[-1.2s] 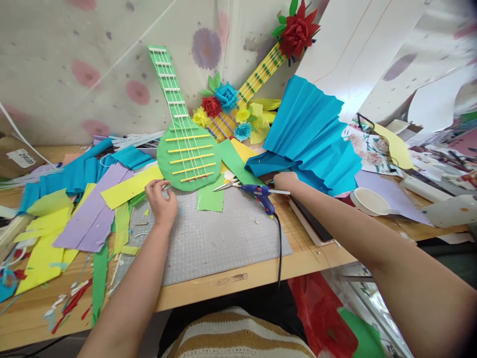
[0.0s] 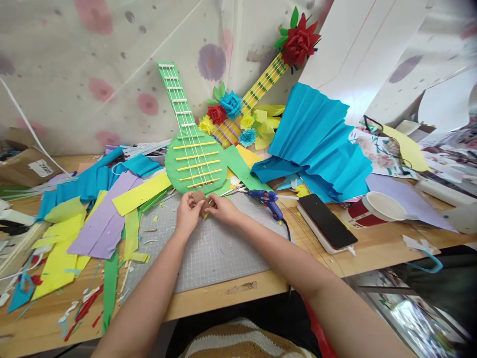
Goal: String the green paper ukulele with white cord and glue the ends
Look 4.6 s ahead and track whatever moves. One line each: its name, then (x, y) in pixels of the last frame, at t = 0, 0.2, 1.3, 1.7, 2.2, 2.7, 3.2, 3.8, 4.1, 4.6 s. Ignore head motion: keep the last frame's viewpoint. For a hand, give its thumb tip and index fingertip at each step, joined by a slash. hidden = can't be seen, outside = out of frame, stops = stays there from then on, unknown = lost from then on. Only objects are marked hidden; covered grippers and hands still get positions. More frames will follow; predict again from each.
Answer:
green paper ukulele: (193, 156) (193, 156) (193, 156) (193, 156) (193, 156) (193, 156) (193, 156) (193, 155) (191, 156) (120, 142)
small brown cardboard piece: (200, 200) (200, 202) (206, 199) (211, 202) (205, 208) (208, 204) (210, 208) stops
left hand: (203, 201)/(196, 194) (203, 200)/(195, 193) (208, 199)/(198, 191) (203, 198)/(199, 195) (199, 200)/(197, 198) (201, 199)/(197, 197) (156, 190)/(155, 189) (190, 189)/(186, 182) (182, 185)/(179, 181) (137, 189)/(131, 187)
right hand: (206, 210)/(206, 204) (210, 209)/(211, 206) (215, 201)/(213, 195) (218, 204)/(214, 204) (216, 207)/(214, 208) (217, 206)/(215, 203) (219, 206)/(218, 207) (218, 207)/(218, 204) (219, 206)/(218, 203) (221, 202)/(218, 201)

